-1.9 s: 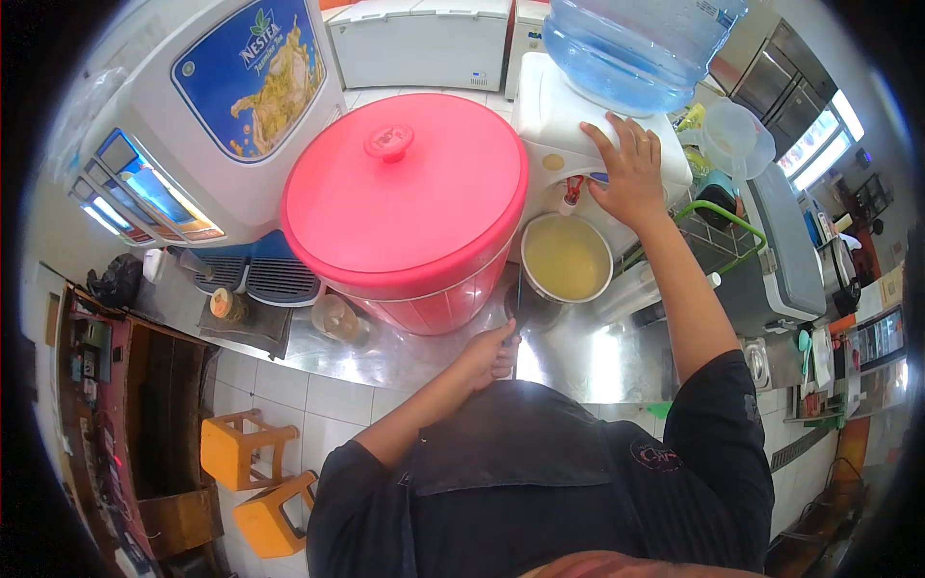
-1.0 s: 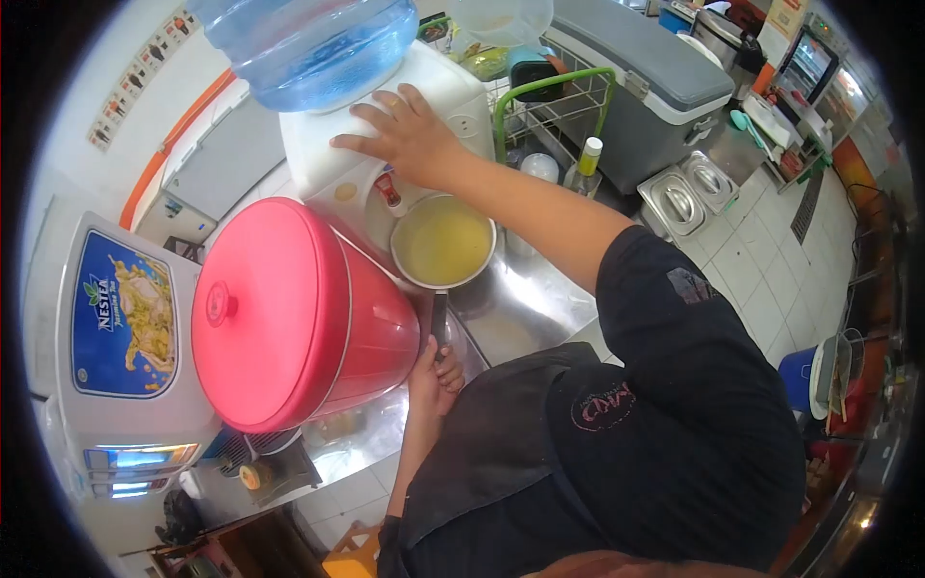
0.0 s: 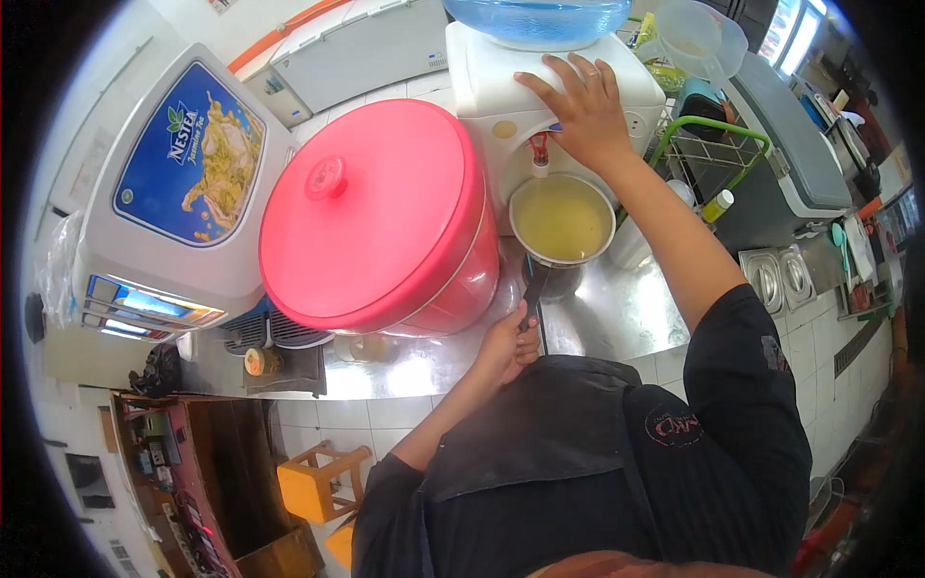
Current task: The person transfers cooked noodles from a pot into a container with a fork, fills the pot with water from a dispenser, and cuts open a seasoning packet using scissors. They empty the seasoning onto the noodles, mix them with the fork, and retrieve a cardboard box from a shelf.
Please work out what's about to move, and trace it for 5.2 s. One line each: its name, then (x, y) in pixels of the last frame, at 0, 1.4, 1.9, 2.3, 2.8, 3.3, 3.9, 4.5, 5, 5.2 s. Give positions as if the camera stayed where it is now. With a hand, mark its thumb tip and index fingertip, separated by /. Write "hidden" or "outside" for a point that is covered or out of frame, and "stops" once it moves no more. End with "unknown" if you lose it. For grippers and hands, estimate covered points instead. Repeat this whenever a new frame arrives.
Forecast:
right hand: (568, 108)/(521, 78) (559, 112)/(519, 75) (550, 119)/(523, 76) (551, 122)/(519, 77) stops

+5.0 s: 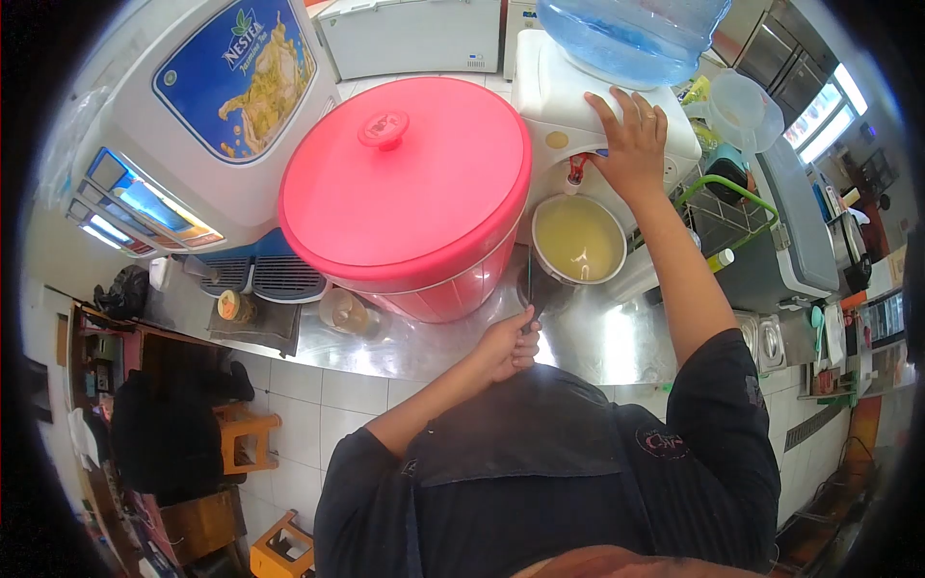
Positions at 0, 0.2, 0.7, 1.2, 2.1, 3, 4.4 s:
saucepan with black handle: (578, 241) (579, 241) (581, 241) (605, 279) (844, 414) (851, 501) hidden
left hand: (530, 306)/(533, 329) (528, 302)/(531, 325) (531, 301)/(531, 324) (561, 361)/(555, 382) (819, 422)/(814, 435) (851, 485)/(848, 488) unknown
right hand: (598, 147)/(592, 96) (595, 149)/(592, 97) (571, 168)/(596, 100) (700, 402)/(722, 373) (749, 512)/(750, 511) (763, 542)/(761, 543) (793, 557)/(788, 560)

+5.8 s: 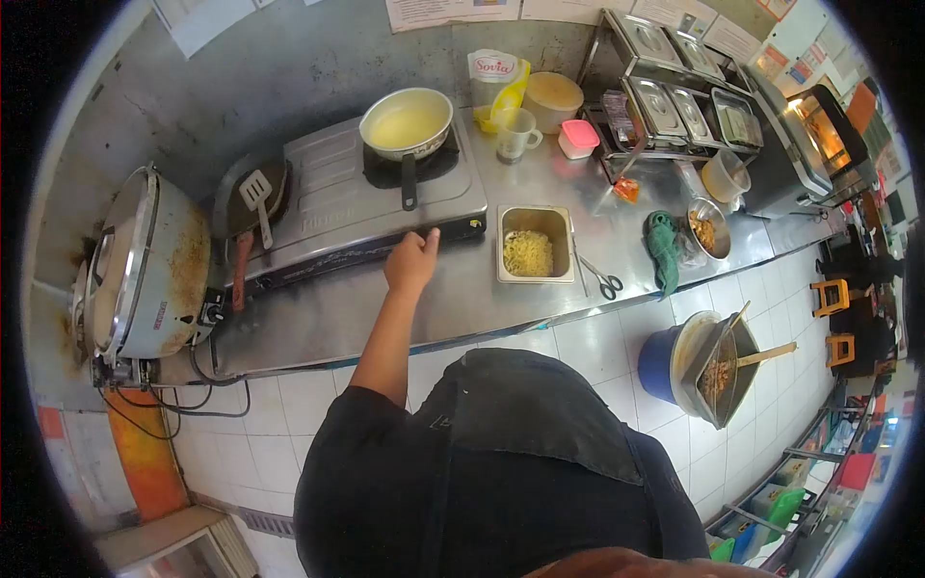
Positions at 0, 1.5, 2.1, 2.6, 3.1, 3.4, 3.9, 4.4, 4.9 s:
green cloth: (662, 249) (648, 250) (666, 260) (690, 259) (661, 255) stops
orange seasoning packet: (626, 189) (626, 189) (626, 189) (626, 189) (626, 189) (624, 188) (638, 198) (597, 247) (530, 234)
left hand: (428, 231)/(419, 244) (615, 263)/(610, 269) (674, 226)/(679, 240) (707, 215)/(699, 219) (688, 229)/(674, 201) (680, 228)/(674, 208) (637, 279)/(627, 265) (609, 244)/(606, 235) (522, 222)/(546, 220)
right hand: (603, 419)/(607, 419) (660, 278)/(658, 259) (720, 216)/(700, 207) (702, 235)/(678, 230) (676, 251)/(671, 226) (644, 201)/(648, 181) (649, 211)/(642, 205) (639, 230)/(628, 219) (619, 294)/(626, 289)

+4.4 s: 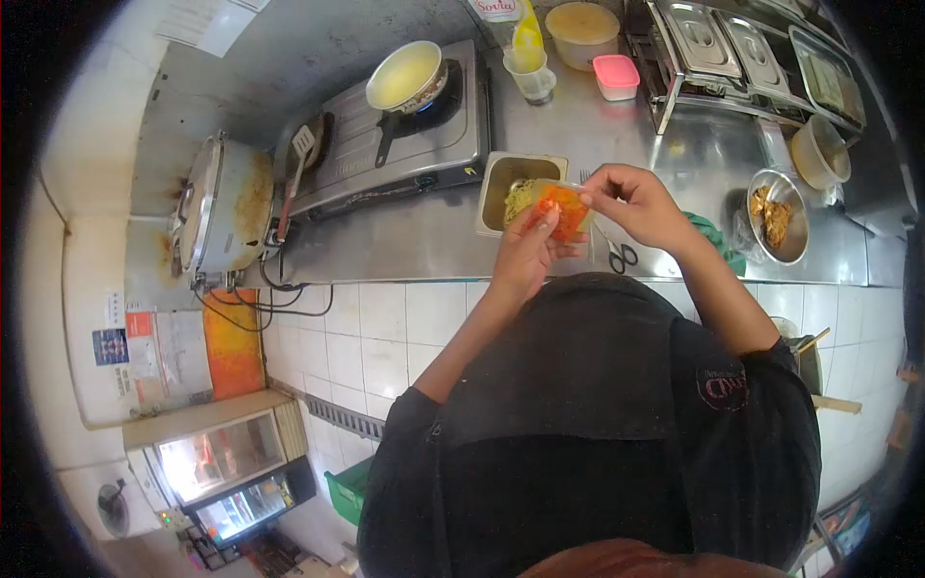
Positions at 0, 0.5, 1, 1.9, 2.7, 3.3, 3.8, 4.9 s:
green cloth: (714, 241) (714, 241) (714, 241) (714, 241) (714, 241) (714, 241) (679, 183) (678, 165)
orange seasoning packet: (561, 211) (490, 189) (506, 179) (516, 184) (559, 186) (537, 166) (502, 189) (496, 192)
black-handled scissors: (617, 251) (611, 248) (635, 244) (531, 214) (559, 210) (623, 232) (617, 238) (617, 238)
left hand: (548, 211)/(559, 199) (457, 180)/(485, 178) (468, 165)/(495, 168) (484, 167)/(500, 167) (543, 165)/(553, 171) (528, 147)/(542, 153) (490, 173)/(501, 174) (497, 190)/(497, 182)
right hand: (593, 198)/(582, 182) (621, 270)/(633, 266) (630, 264)/(641, 267) (535, 243)/(575, 251) (559, 223)/(589, 256) (642, 256)/(653, 248) (693, 190)/(694, 174) (507, 182)/(508, 177)

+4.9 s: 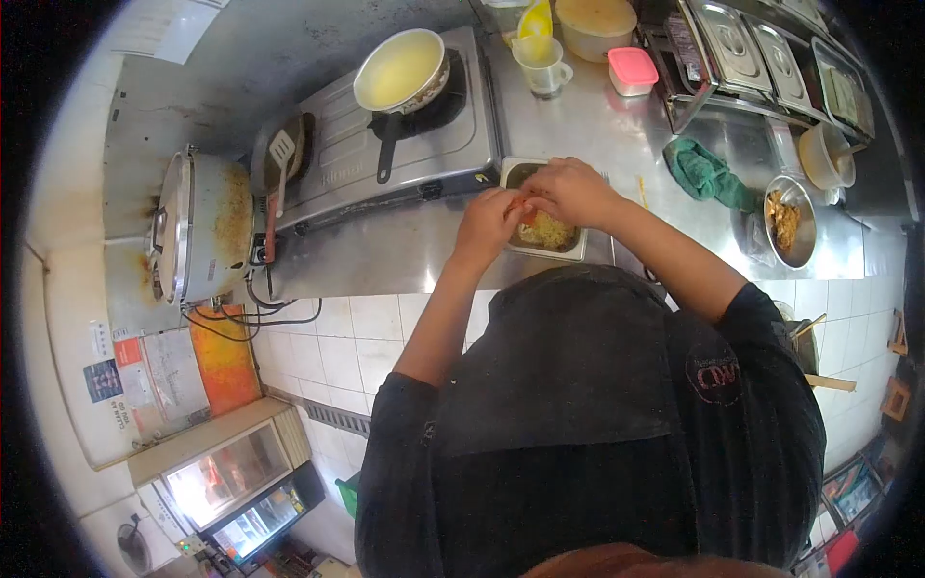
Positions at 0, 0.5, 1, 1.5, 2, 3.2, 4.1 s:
left hand: (524, 207)/(523, 197) (509, 200)/(505, 197) (519, 204)/(517, 193) (517, 197)/(520, 189) (512, 198)/(515, 191) (507, 192)/(506, 187) (525, 227)/(521, 222)
right hand: (537, 199)/(536, 192) (527, 207)/(530, 201) (541, 219)/(531, 205) (540, 199)/(538, 194) (542, 208)/(534, 199) (541, 200)/(535, 186) (616, 196)/(606, 184)

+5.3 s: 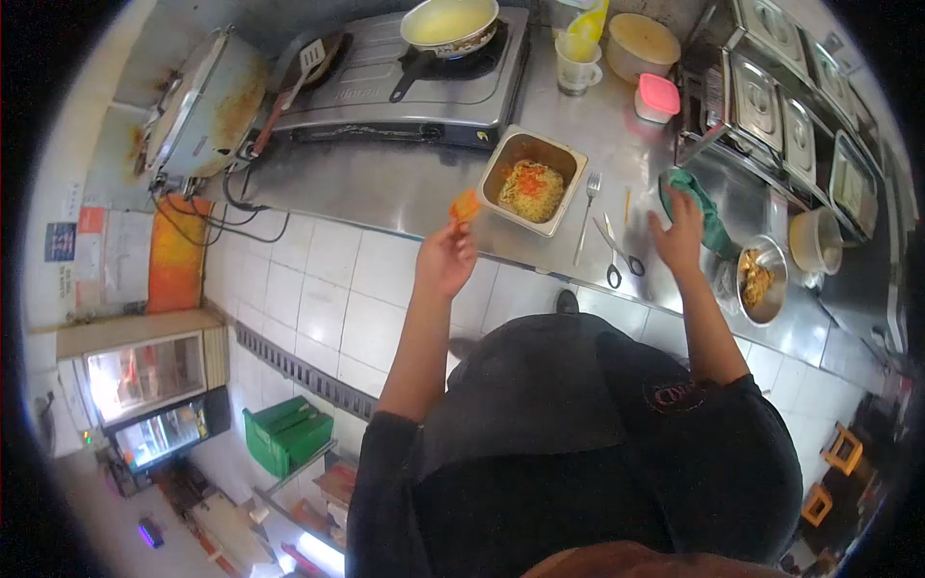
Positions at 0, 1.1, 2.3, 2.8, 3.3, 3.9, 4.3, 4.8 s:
orange seasoning packet: (464, 208) (319, 309) (247, 391) (219, 388) (202, 418) (198, 424) (241, 469) hidden
thin strip of packet wrapper: (627, 205) (652, 181) hidden hidden hidden hidden hidden hidden
green trash bin lid: (264, 444) (264, 444) (264, 444) (264, 444) (264, 444) (261, 455) (247, 461) (252, 465)
left hand: (449, 220)/(459, 219) (312, 318)/(319, 312) (256, 403)/(262, 397) (260, 434)/(268, 430) (274, 459)/(285, 464) (275, 469)/(287, 473) (262, 467)/(271, 478) (263, 454)/(277, 464)
right hand: (662, 212)/(672, 184) (644, 196)/(651, 196) (252, 391)/(255, 391) (220, 384)/(221, 385) (202, 416)/(203, 418) (196, 423)/(198, 424) (230, 463)/(234, 464) (265, 525)/(267, 532)

